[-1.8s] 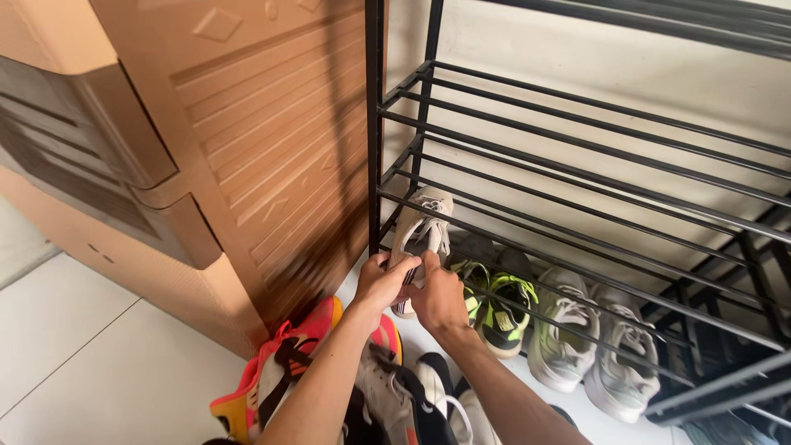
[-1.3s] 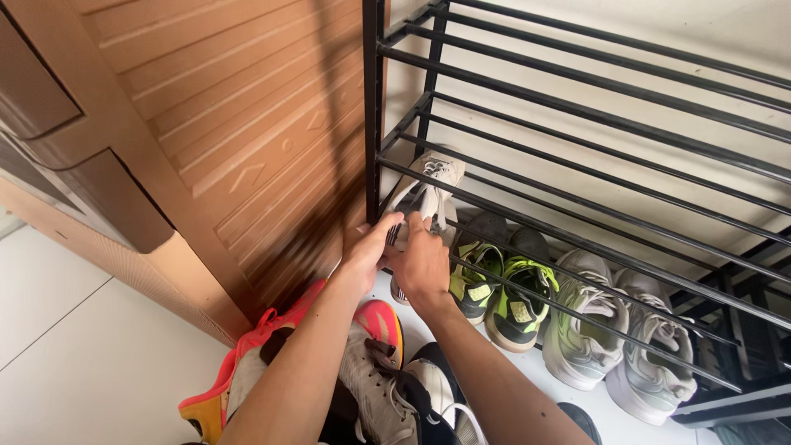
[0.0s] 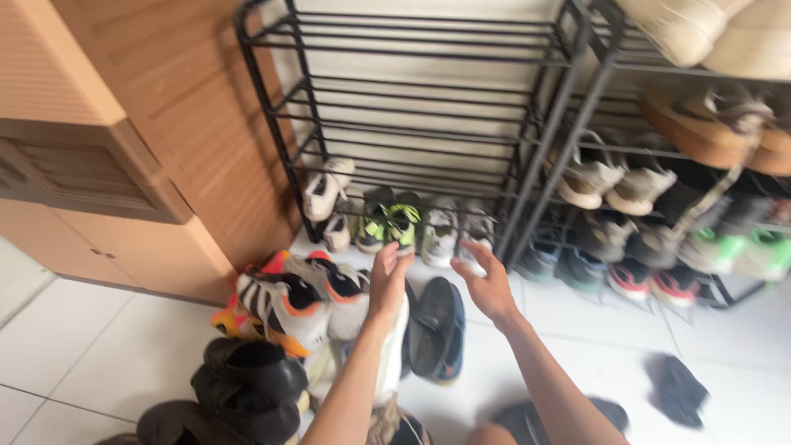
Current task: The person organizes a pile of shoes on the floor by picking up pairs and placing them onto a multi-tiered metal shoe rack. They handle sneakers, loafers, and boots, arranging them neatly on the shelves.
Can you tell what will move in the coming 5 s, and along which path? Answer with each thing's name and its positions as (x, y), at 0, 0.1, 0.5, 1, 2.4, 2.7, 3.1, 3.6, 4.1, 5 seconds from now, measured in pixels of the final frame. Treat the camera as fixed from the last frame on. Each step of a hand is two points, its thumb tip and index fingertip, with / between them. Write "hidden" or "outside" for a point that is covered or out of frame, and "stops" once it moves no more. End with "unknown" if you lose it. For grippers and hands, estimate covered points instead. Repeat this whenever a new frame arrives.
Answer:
blue loafer with tan sole: (606, 417) (606, 417) (606, 417) (606, 417) (606, 417) outside outside outside outside (713, 414)
left hand: (410, 253)/(397, 241) (425, 271)/(415, 256) (459, 317)/(449, 296) (479, 355)/(466, 328) outside outside outside outside outside (669, 444)/(663, 400)
right hand: (453, 262)/(461, 243) (472, 273)/(479, 254) (520, 327)/(525, 302) (545, 364)/(549, 340) outside outside outside outside outside outside

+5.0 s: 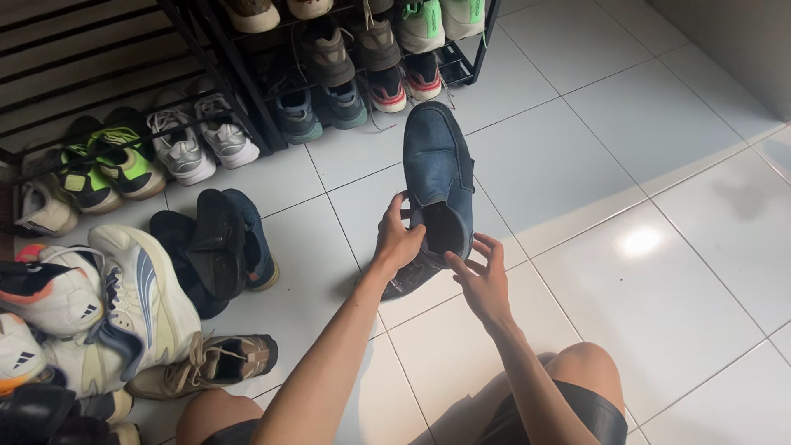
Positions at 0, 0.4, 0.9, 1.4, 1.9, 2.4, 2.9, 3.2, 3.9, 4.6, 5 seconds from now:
blue loafer with tan sole: (438, 183) (354, 186) (253, 194) (173, 217) (105, 211) (84, 169) (76, 124) (79, 118) (86, 110) (89, 110) (104, 129)
left hand: (420, 227)/(411, 194) (344, 225)/(330, 194) (246, 236)/(219, 203) (164, 261)/(142, 228) (100, 242)/(86, 225) (81, 193)/(75, 199) (60, 144)/(83, 157) (58, 138)/(78, 152) (66, 131)/(89, 142) (66, 134)/(83, 143) (65, 143)/(59, 142)
right hand: (448, 256)/(479, 236) (362, 300)/(368, 234) (285, 305)/(274, 244) (218, 317)/(220, 254) (138, 285)/(131, 246) (107, 219)/(109, 186) (91, 173)/(95, 142) (89, 169)/(97, 140) (91, 164)/(97, 137) (97, 159)/(98, 112) (82, 152)/(76, 112)

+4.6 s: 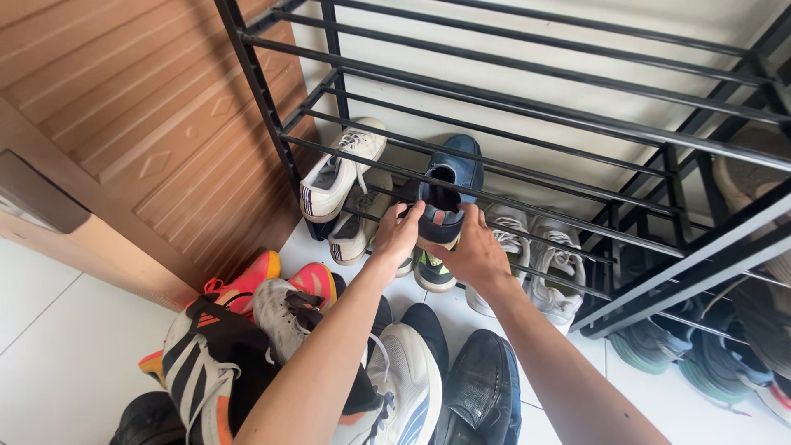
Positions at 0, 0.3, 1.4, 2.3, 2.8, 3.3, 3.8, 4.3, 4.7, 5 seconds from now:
blue loafer with tan sole: (449, 188) (448, 207) stops
blue loafer with tan sole: (475, 432) (475, 432) (475, 432) (475, 432) (491, 410) (507, 425) (545, 422) (570, 423) outside outside
black leather slip-on shoe: (480, 396) (480, 396) (480, 396) (460, 415) (469, 418) (479, 442) outside stops
left hand: (421, 204)/(414, 207) (434, 238)/(414, 214) outside outside/(488, 438) outside outside outside outside outside outside
right hand: (429, 250)/(465, 205) (455, 274)/(478, 223) outside outside outside outside outside outside outside outside

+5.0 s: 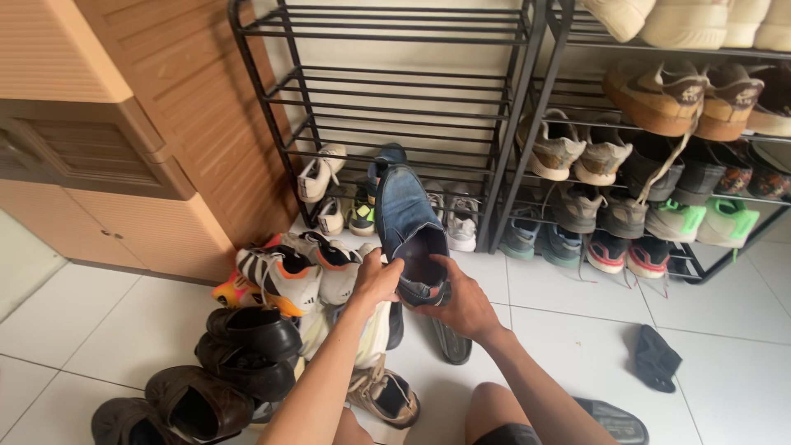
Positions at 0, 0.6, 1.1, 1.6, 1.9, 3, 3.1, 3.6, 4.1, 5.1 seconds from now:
blue loafer with tan sole: (410, 235) (356, 226) (350, 208) (349, 188) (352, 176) (352, 161) stops
left hand: (400, 261)/(394, 251) (343, 232)/(339, 241) (339, 209)/(333, 220) (340, 186)/(339, 196) (351, 187)/(345, 187) (357, 184)/(339, 179) (358, 184)/(343, 180) (375, 188)/(365, 178) (400, 214)/(387, 201) (455, 261)/(445, 242)
right hand: (418, 313)/(435, 254) (357, 279)/(367, 237) (342, 241)/(357, 212) (341, 217)/(356, 191) (344, 202)/(357, 183) (355, 190)/(362, 169) (360, 192)/(367, 173) (396, 187)/(407, 169) (432, 216)/(442, 196) (530, 274)/(536, 255)

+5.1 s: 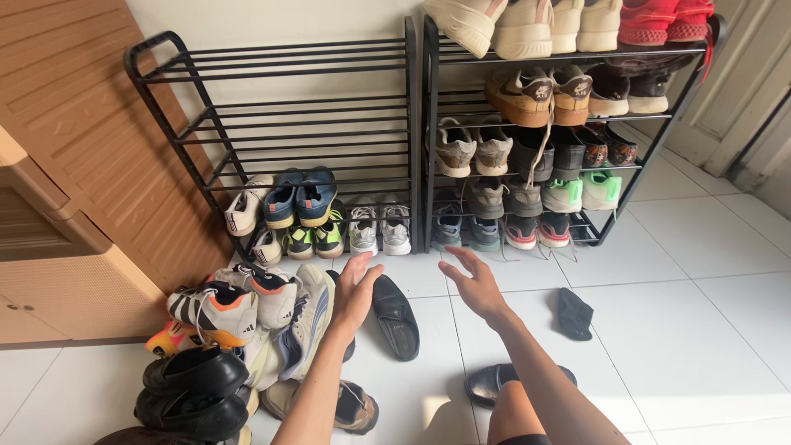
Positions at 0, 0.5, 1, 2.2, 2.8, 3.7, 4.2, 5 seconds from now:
black leather slip-on shoe: (507, 384) (507, 384) (507, 384) (514, 370) (521, 378) (524, 367) (499, 341) (407, 290)
left hand: (378, 267)/(370, 252) (390, 276)/(382, 261) (372, 286)/(366, 274) (506, 381)/(492, 390) (487, 391)/(475, 403) (479, 377)/(474, 392) (452, 346)/(440, 343) (369, 259)/(366, 251)
right hand: (442, 265)/(448, 249) (465, 278)/(467, 263) (459, 285)/(462, 273) (554, 370)/(564, 363) (559, 391)/(568, 375) (564, 387)/(574, 368) (542, 370)/(548, 352) (451, 343)/(454, 334)

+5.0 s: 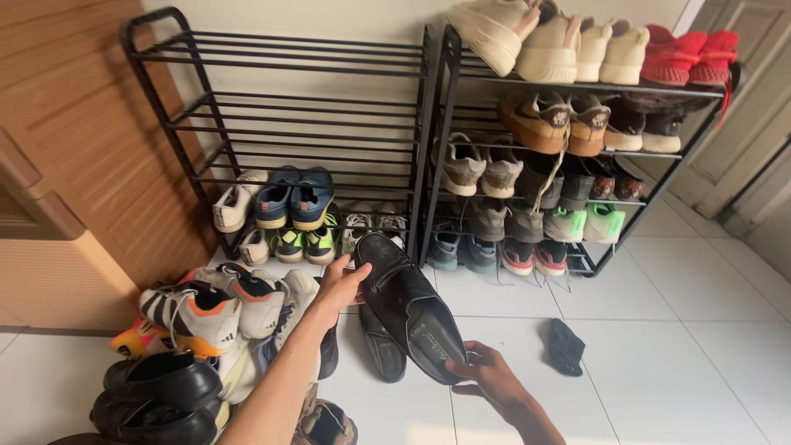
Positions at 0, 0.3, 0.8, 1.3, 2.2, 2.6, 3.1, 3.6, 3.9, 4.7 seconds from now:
black leather slip-on shoe: (409, 307) (381, 293) (344, 288) (338, 248) (346, 208) (349, 203) stops
left hand: (370, 268)/(367, 259) (342, 242)/(337, 233) (330, 275)/(308, 258) (335, 265)/(321, 248) (336, 233)/(338, 231) (334, 228)/(334, 230) (334, 225)/(338, 233) (340, 245)/(337, 244) (335, 281)/(334, 277) (359, 334)/(355, 332)
right hand: (448, 366)/(450, 356) (415, 351)/(412, 344) (366, 318)/(364, 320) (349, 279)/(349, 284) (347, 231)/(358, 239) (346, 226)/(349, 234) (347, 223)/(352, 233) (372, 237)/(374, 240) (383, 265)/(383, 263) (396, 331)/(401, 329)

